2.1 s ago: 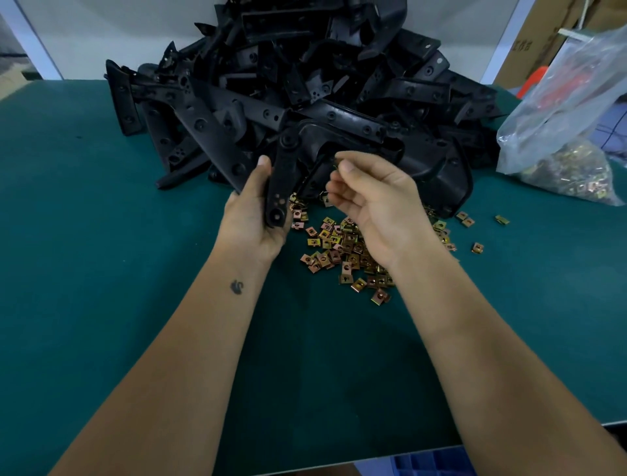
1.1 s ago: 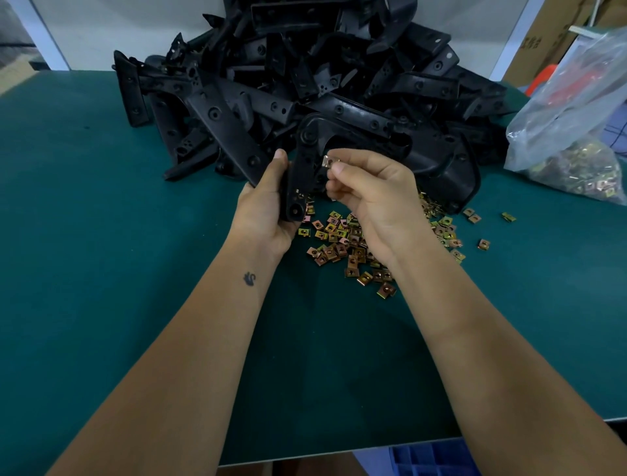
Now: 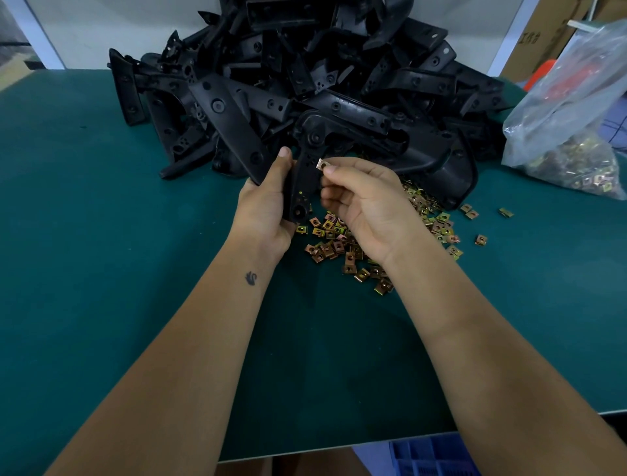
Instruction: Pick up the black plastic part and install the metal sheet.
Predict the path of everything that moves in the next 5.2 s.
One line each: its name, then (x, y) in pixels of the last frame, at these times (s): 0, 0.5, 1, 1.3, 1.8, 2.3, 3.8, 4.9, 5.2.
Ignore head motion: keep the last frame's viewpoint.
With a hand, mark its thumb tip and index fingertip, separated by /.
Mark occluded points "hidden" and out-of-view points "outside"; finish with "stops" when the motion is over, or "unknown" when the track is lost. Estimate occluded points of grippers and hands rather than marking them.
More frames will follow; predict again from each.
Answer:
black plastic bracket: (271, 158) (278, 153) (282, 154) (254, 163) (258, 165) (265, 161) stops
small brass metal clip: (321, 165) (326, 167) (295, 151) (279, 143) (282, 143) (306, 152) (299, 144) stops
small brass metal clip: hidden hidden hidden hidden (311, 200) (323, 172) (314, 181) stops
left hand: (290, 150)/(294, 161) (298, 150)/(302, 156) (300, 152)/(309, 166) (248, 145)/(259, 158) (253, 149)/(264, 157) (274, 148)/(287, 158) (275, 149)/(295, 160) stops
right hand: (322, 174)/(317, 168) (321, 171)/(324, 173) (318, 164)/(329, 180) (321, 184)/(310, 185) (312, 202)/(305, 191) (327, 170)/(325, 163) (319, 182)/(320, 169) stops

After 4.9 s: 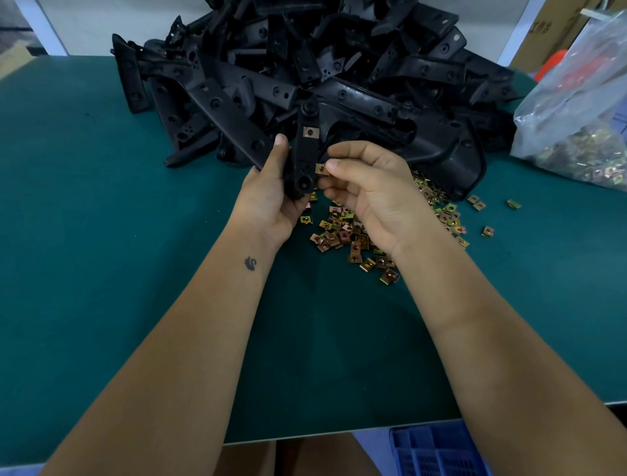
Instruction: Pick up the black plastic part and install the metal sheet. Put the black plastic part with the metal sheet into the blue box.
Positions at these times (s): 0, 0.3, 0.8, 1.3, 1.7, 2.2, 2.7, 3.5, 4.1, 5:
black plastic bracket: (270, 151) (270, 152) (271, 151) (270, 149) (272, 149) (272, 149) (293, 152) (303, 148) (428, 156) outside
small brass metal clip: (311, 133) (310, 132) (312, 133) (312, 131) (317, 134) (315, 127) (322, 118) (335, 114) (484, 96) hidden
small brass metal clip: (321, 169) (321, 170) (322, 171) (322, 167) (317, 170) (322, 163) (342, 149) (352, 148) (515, 134) hidden
left hand: (284, 137)/(300, 146) (284, 139)/(298, 147) (284, 138)/(300, 147) (282, 137)/(294, 149) (282, 137)/(296, 150) (281, 139)/(303, 143) (298, 147)/(295, 154) (304, 152)/(300, 147) (424, 156)/(421, 135) outside
right hand: (325, 169)/(326, 155) (325, 170)/(326, 156) (324, 171)/(326, 157) (324, 167)/(331, 157) (320, 169)/(327, 159) (302, 170)/(309, 176) (331, 156)/(335, 156) (331, 152)/(347, 106) (439, 152)/(447, 137) outside

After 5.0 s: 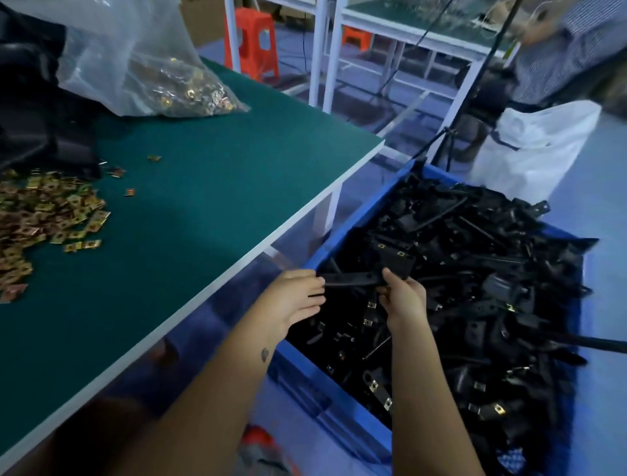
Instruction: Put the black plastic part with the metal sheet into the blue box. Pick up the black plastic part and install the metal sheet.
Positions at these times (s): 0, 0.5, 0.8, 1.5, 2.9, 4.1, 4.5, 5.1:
black plastic bracket: outside outside outside (42, 142) outside outside outside outside
left hand: (322, 280)/(323, 278) (253, 178)/(271, 179) outside/(4, 176) outside outside outside outside outside
right hand: (382, 272)/(383, 276) (354, 191)/(380, 172) (7, 151)/outside (89, 139)/(79, 123) outside outside outside outside

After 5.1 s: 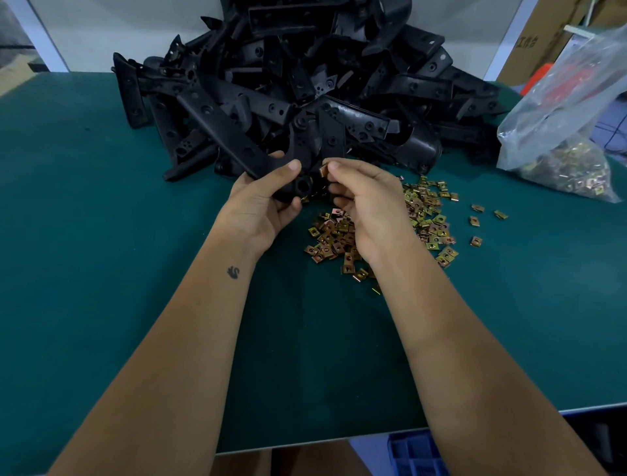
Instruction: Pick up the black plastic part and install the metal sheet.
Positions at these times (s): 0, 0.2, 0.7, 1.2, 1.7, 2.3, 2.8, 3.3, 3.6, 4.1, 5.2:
black plastic bracket: (268, 162) (269, 161) (269, 160) (269, 161) (272, 161) (273, 163) (274, 163) (278, 162) (278, 162) (285, 165) (268, 155)
small brass metal clip: (324, 171) (329, 169) (324, 171) (319, 172) (320, 174) (321, 177) (320, 177) (321, 178) (323, 179) (318, 182) (303, 173)
left hand: (299, 162)/(285, 155) (299, 161)/(287, 155) (298, 161)/(289, 154) (297, 160)/(288, 148) (299, 164)/(296, 148) (302, 165)/(295, 150) (302, 164)/(297, 150) (304, 167)/(302, 150) (308, 168)/(298, 151) (312, 173)/(304, 157) (288, 165)/(291, 138)
right hand: (328, 169)/(324, 162) (334, 168)/(330, 163) (327, 181)/(322, 155) (324, 175)/(324, 154) (326, 177)/(326, 157) (326, 180)/(324, 160) (324, 180)/(326, 158) (324, 181)/(329, 164) (324, 181)/(341, 178) (323, 186)/(356, 186) (308, 173)/(307, 181)

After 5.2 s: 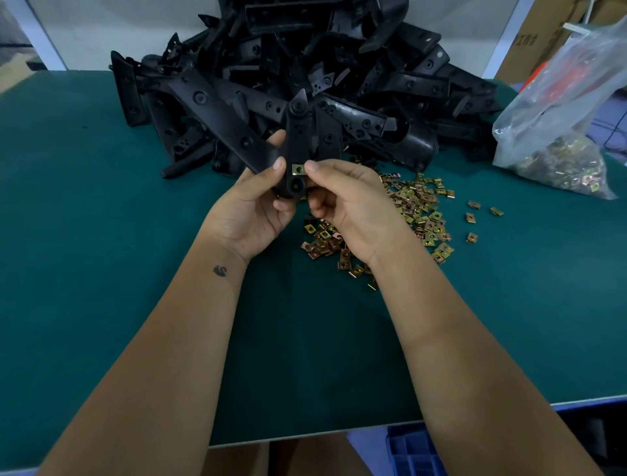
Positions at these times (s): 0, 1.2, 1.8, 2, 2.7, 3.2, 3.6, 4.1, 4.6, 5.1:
black plastic bracket: (265, 152) (291, 159) (285, 163) (287, 163) (327, 150) (287, 149) (260, 156) (248, 180) (259, 177) (268, 174)
small brass metal clip: (299, 170) hidden (303, 183) (308, 187) (315, 175) hidden hidden hidden hidden (293, 193)
left hand: (284, 162)/(287, 135) (303, 170)/(312, 151) (293, 172)/(305, 154) (301, 172)/(301, 155) (318, 179)/(311, 164) (315, 180)/(307, 156) (298, 177)/(284, 177) (285, 171)/(271, 191) (298, 175)/(284, 194) (306, 174)/(291, 193)
right hand: (304, 169)/(302, 177) (306, 182)/(330, 193) (323, 150)/(298, 183) (311, 166)/(312, 181) (324, 166)/(328, 174) (307, 167)/(302, 182) (301, 216)/(308, 199) (322, 187)/(308, 175) (328, 175)/(329, 160) (324, 173)/(320, 161)

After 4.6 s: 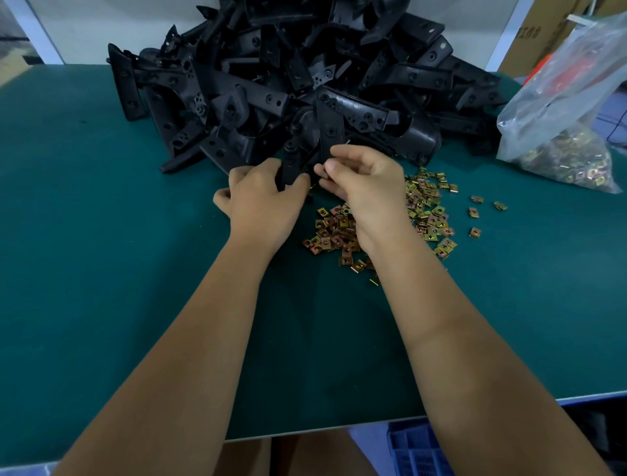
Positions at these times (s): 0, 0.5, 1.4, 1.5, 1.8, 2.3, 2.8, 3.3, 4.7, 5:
black plastic bracket: (260, 172) (269, 168) (282, 161) (283, 162) (289, 162) (293, 158) (297, 161) (262, 159) (488, 136) outside
small brass metal clip: hidden (294, 187) (303, 192) (304, 192) (306, 193) hidden hidden hidden (553, 86) outside
small brass metal clip: (328, 162) (326, 159) (326, 167) (325, 168) (328, 169) (327, 170) (324, 170) (288, 145) (499, 80) outside
left hand: (299, 169)/(285, 189) (308, 168)/(292, 188) (324, 176)/(320, 172) (323, 176)/(320, 169) (328, 178)/(322, 159) (327, 183)/(324, 154) (333, 188)/(331, 158) (310, 156)/(302, 162) (415, 166)/(428, 184) outside
right hand: (330, 169)/(330, 154) (326, 167)/(322, 154) (328, 169)/(330, 146) (326, 169)/(328, 146) (329, 171)/(332, 144) (331, 172)/(339, 150) (327, 172)/(342, 160) (329, 156)/(319, 149) (487, 145)/(491, 155) outside

